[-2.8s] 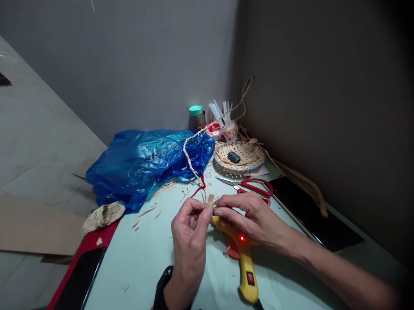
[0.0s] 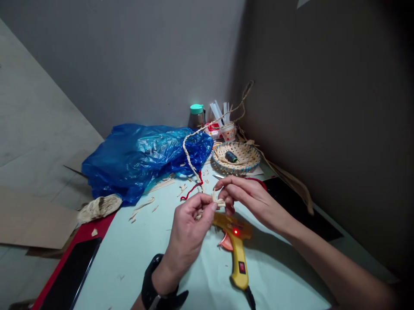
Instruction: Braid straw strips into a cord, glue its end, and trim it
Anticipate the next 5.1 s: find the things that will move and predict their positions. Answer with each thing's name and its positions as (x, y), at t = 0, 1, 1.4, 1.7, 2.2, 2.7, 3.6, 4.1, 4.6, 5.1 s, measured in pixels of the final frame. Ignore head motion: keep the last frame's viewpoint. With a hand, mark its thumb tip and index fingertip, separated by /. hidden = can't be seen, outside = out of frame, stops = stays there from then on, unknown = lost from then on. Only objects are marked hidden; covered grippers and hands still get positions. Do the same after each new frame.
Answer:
left hand: (217, 203)/(219, 211) (216, 204)/(214, 211) (216, 204)/(216, 210) (214, 213)/(223, 211) (215, 202)/(211, 210) (213, 210)/(204, 214) (212, 210)/(217, 220) (212, 207)/(204, 215) (211, 204)/(218, 216) (210, 197)/(214, 207)
right hand: (223, 189)/(215, 191) (219, 210)/(211, 207) (221, 206)/(219, 209) (223, 201)/(216, 191) (217, 207)/(210, 203) (218, 213)/(206, 203) (214, 203)/(227, 217) (222, 210)/(211, 209) (214, 202)/(225, 214) (222, 194)/(217, 196)

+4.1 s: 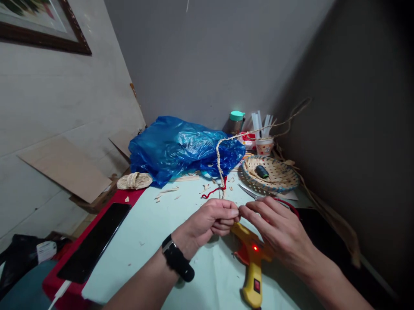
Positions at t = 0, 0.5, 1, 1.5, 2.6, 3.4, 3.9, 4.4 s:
short braided straw piece: hidden (243, 212) (246, 206) (250, 206) (253, 212) (252, 205) (251, 205) (229, 189)
left hand: (241, 213)/(231, 218) (240, 210)/(244, 223) (242, 203)/(244, 214) (245, 213)/(247, 213) (250, 214)/(253, 221) (246, 211)/(246, 214) (244, 209)/(244, 211) (229, 195)/(228, 197)
right hand: (251, 219)/(238, 214) (243, 209)/(252, 224) (256, 204)/(250, 204) (252, 211)/(250, 200) (260, 212)/(262, 207) (257, 209)/(259, 199) (259, 205)/(261, 195) (269, 192)/(269, 185)

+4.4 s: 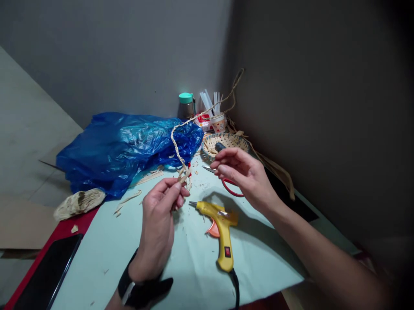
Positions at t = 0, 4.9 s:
short braided straw piece: (183, 177) (175, 169)
yellow hot glue gun: (223, 225) (229, 192)
left hand: (184, 182)/(183, 184) (177, 176)/(182, 180)
right hand: (217, 167)/(217, 160) (218, 207)/(215, 206)

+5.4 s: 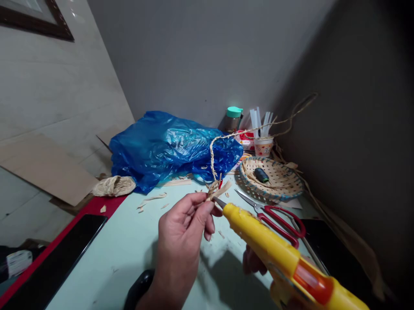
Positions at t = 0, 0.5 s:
yellow hot glue gun: (285, 260) (276, 255)
right hand: (271, 301)/(253, 247) (282, 295)/(258, 284)

